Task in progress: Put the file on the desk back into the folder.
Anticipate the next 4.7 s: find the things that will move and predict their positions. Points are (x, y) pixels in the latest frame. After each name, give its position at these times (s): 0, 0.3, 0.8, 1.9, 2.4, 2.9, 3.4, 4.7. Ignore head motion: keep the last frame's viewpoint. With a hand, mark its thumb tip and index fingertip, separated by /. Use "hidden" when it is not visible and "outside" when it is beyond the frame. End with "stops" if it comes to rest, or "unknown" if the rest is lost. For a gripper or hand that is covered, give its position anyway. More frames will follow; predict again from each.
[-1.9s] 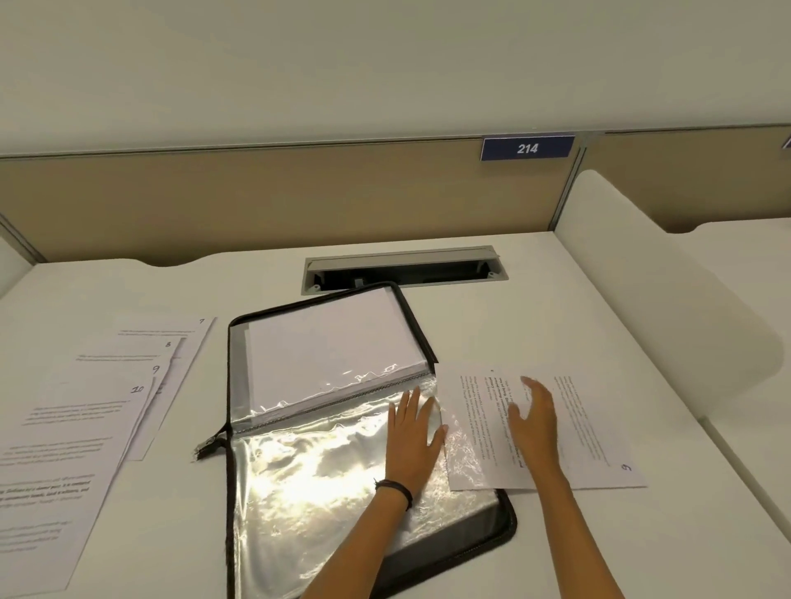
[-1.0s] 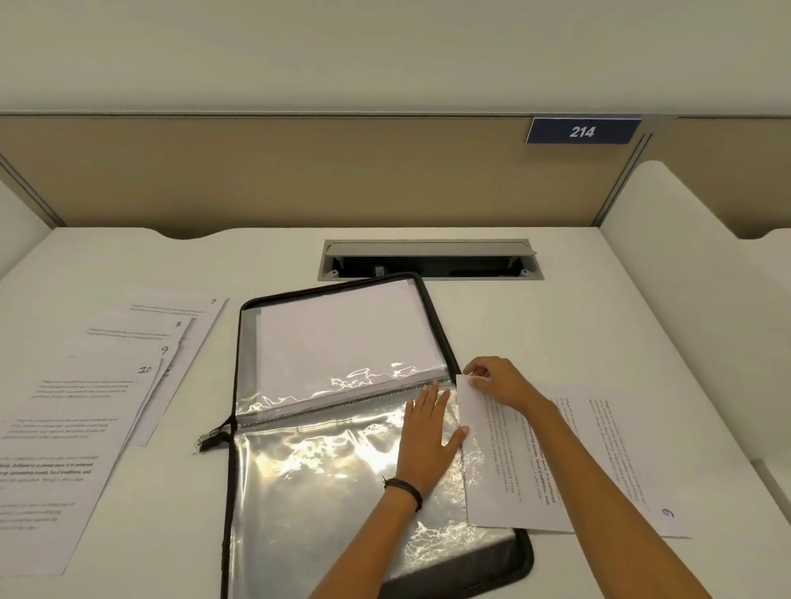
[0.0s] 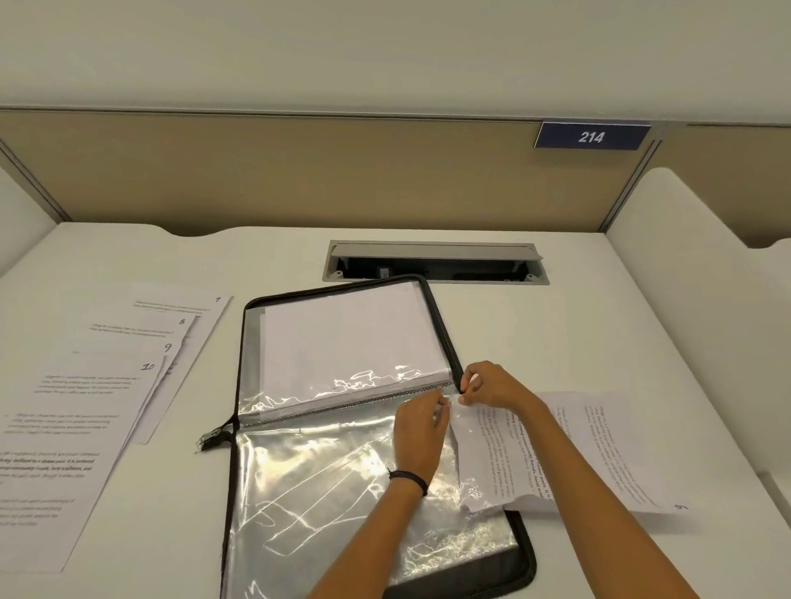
printed sheet numbered 6: (559, 452) (556, 455) (556, 463) (526, 461) (484, 461) (445, 471) (415, 473) (384, 478)
clear plastic folder sleeve: (365, 497) (364, 498) (363, 499) (366, 497) (366, 496) (367, 492) (381, 485) (367, 487)
left hand: (447, 401)/(449, 402) (461, 403)/(456, 392) (463, 424)/(455, 400) (436, 427)/(438, 404) (383, 429)/(386, 406) (327, 436)/(328, 413) (258, 460)/(244, 444) (237, 496)/(230, 497)
right hand: (457, 401)/(463, 391) (448, 398)/(455, 387) (549, 396)/(546, 388) (592, 429)/(598, 415) (548, 420)/(553, 404) (528, 423)/(527, 411) (495, 433)/(498, 424) (460, 430)/(459, 433)

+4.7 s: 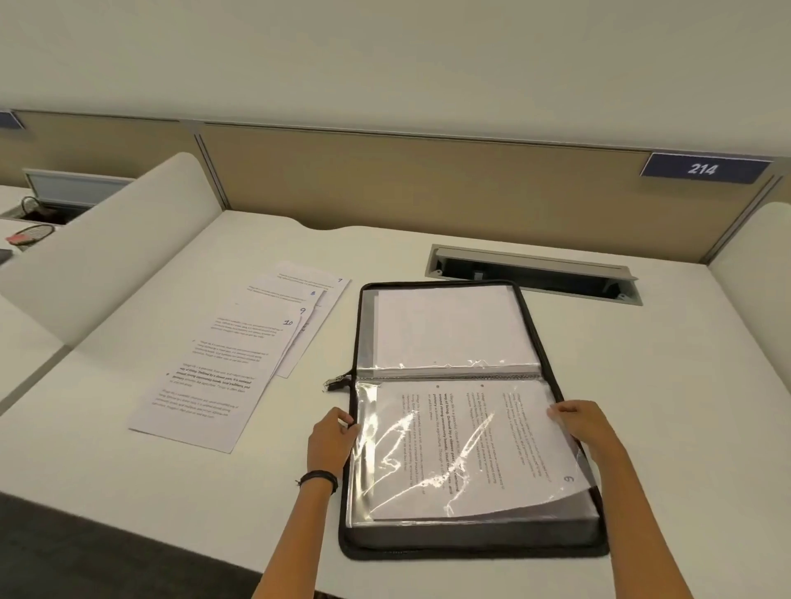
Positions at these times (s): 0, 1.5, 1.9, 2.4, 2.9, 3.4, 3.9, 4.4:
printed sheet numbered 6: (470, 446) (458, 318) (453, 327) stops
clear plastic folder sleeve: (457, 447) (449, 319) (445, 328) stops
left hand: (356, 427)/(352, 426) (367, 351)/(363, 337) (364, 372)/(370, 361) (286, 380)/(285, 357) (267, 367)/(259, 354) stops
right hand: (549, 412)/(546, 416) (566, 353)/(548, 351) (490, 359)/(490, 355) (419, 358)/(416, 345) (323, 354)/(325, 345) (308, 345)/(316, 338) (296, 348)/(300, 345) (318, 357)/(317, 355)

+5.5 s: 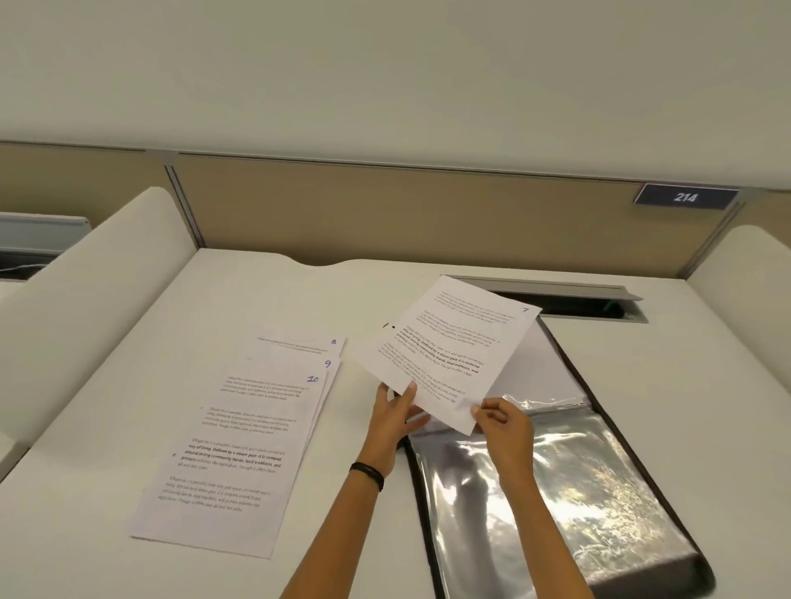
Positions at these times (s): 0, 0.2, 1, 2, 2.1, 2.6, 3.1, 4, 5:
printed sheet numbered 7: (450, 350) (459, 353) (579, 419) (760, 426) (766, 430) (766, 423) (757, 415) (716, 454) (704, 482)
left hand: (415, 386)/(404, 371) (434, 399)/(424, 379) (520, 441)/(513, 424) (667, 487)/(600, 431) (644, 482)/(592, 440) (621, 464)/(604, 447) (638, 468)/(609, 440) (655, 465)/(611, 433) (627, 474)/(609, 443)
right hand: (473, 408)/(473, 408) (489, 417)/(490, 417) (647, 448)/(640, 443) outside outside outside outside outside (704, 493)/(696, 463)

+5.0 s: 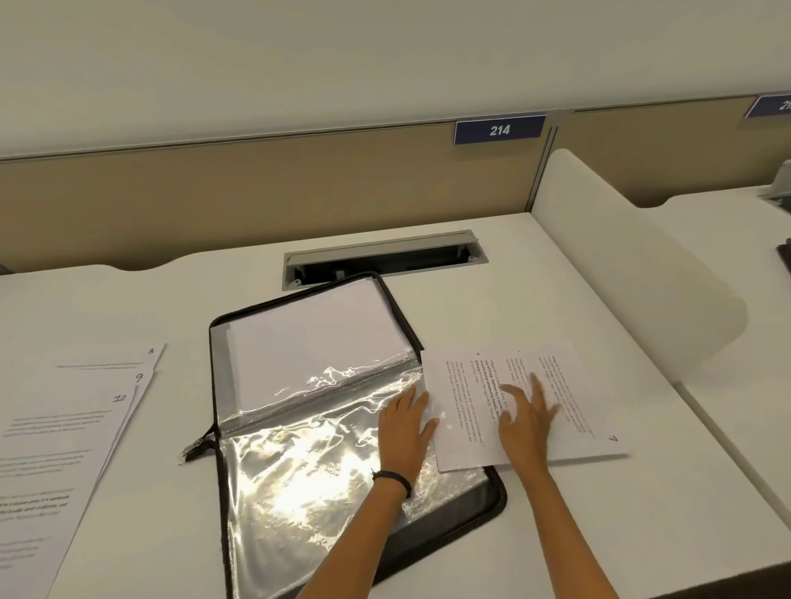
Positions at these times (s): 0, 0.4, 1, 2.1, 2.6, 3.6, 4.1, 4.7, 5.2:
printed sheet numbered 7: (515, 405) (516, 404) (516, 405) (515, 399) (514, 408) (514, 404) (511, 411) (508, 413) (491, 414)
left hand: (437, 417)/(425, 391) (442, 432)/(425, 395) (422, 388)/(411, 367) (411, 369)/(410, 374) (416, 382)/(416, 377) (431, 402)/(413, 380) (431, 400)/(412, 375) (410, 395)/(399, 374) (309, 397)/(294, 382)
right hand: (507, 416)/(501, 391) (454, 396)/(440, 390) (425, 385)/(427, 341) (419, 368)/(420, 355) (421, 370)/(422, 350) (409, 365)/(419, 341) (492, 356)/(484, 342) (554, 378)/(569, 366) (553, 372)/(560, 364)

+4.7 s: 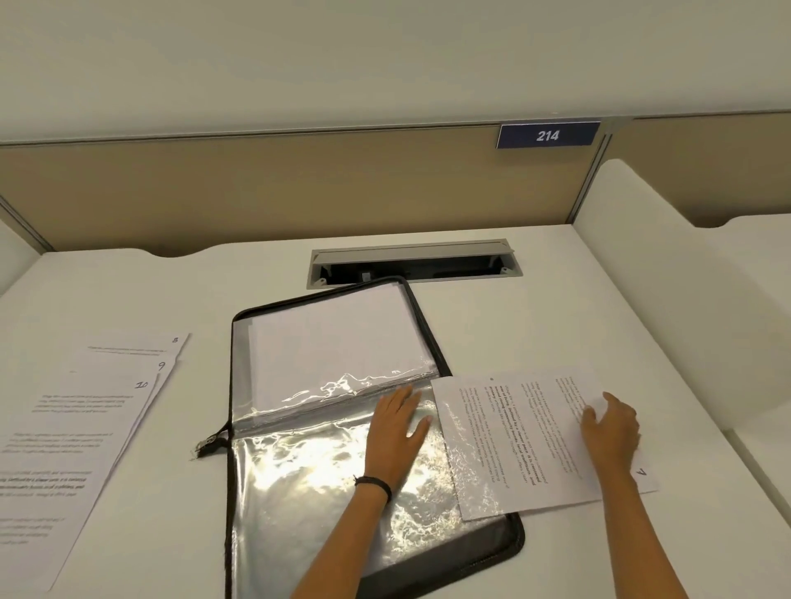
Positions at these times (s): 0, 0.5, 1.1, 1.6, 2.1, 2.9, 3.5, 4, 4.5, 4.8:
printed sheet numbered 7: (534, 442) (515, 441) (501, 436) (441, 455) (390, 471) (385, 470) (376, 470) (350, 436) (352, 361) (359, 333)
clear plastic folder sleeve: (358, 490) (363, 486) (366, 485) (367, 484) (373, 481) (367, 481) (357, 480) (335, 445) (339, 366) (341, 338)
left hand: (431, 414)/(421, 390) (327, 404)/(314, 386) (258, 424)/(241, 425) (250, 422)/(247, 431) (250, 425)/(246, 428) (249, 426)/(244, 430) (226, 431)/(232, 417) (199, 431)/(221, 429) (211, 397)/(244, 402) (212, 398)/(239, 392)
right hand: (589, 412)/(607, 400) (589, 406)/(597, 397) (571, 390)/(573, 386) (512, 407)/(515, 405) (467, 423)/(471, 420) (454, 428)/(457, 429) (459, 427)/(468, 422) (436, 388)/(444, 375) (424, 344)/(420, 337) (430, 342)/(430, 333)

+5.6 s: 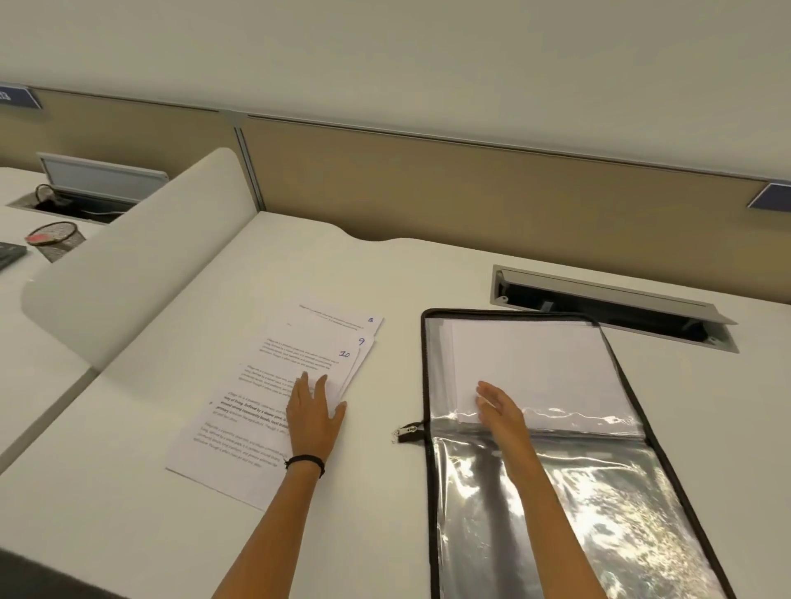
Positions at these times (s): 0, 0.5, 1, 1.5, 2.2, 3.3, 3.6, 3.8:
printed sheet numbered 8: (341, 317) (341, 317) (341, 317) (334, 325) (365, 355) (551, 391) (587, 426) (630, 465)
left hand: (342, 404)/(322, 380) (326, 399)/(317, 381) (323, 402)/(318, 387) (331, 409)/(323, 388) (322, 396)/(316, 376) (480, 431)/(474, 407) (512, 448)/(513, 420) (537, 464)/(545, 437)
right hand: (475, 401)/(475, 385) (376, 394)/(375, 382) (346, 388)/(349, 377) (345, 383)/(343, 382) (385, 380)/(383, 383) (587, 450)/(590, 447) (639, 489)/(636, 489) (684, 520)/(685, 520)

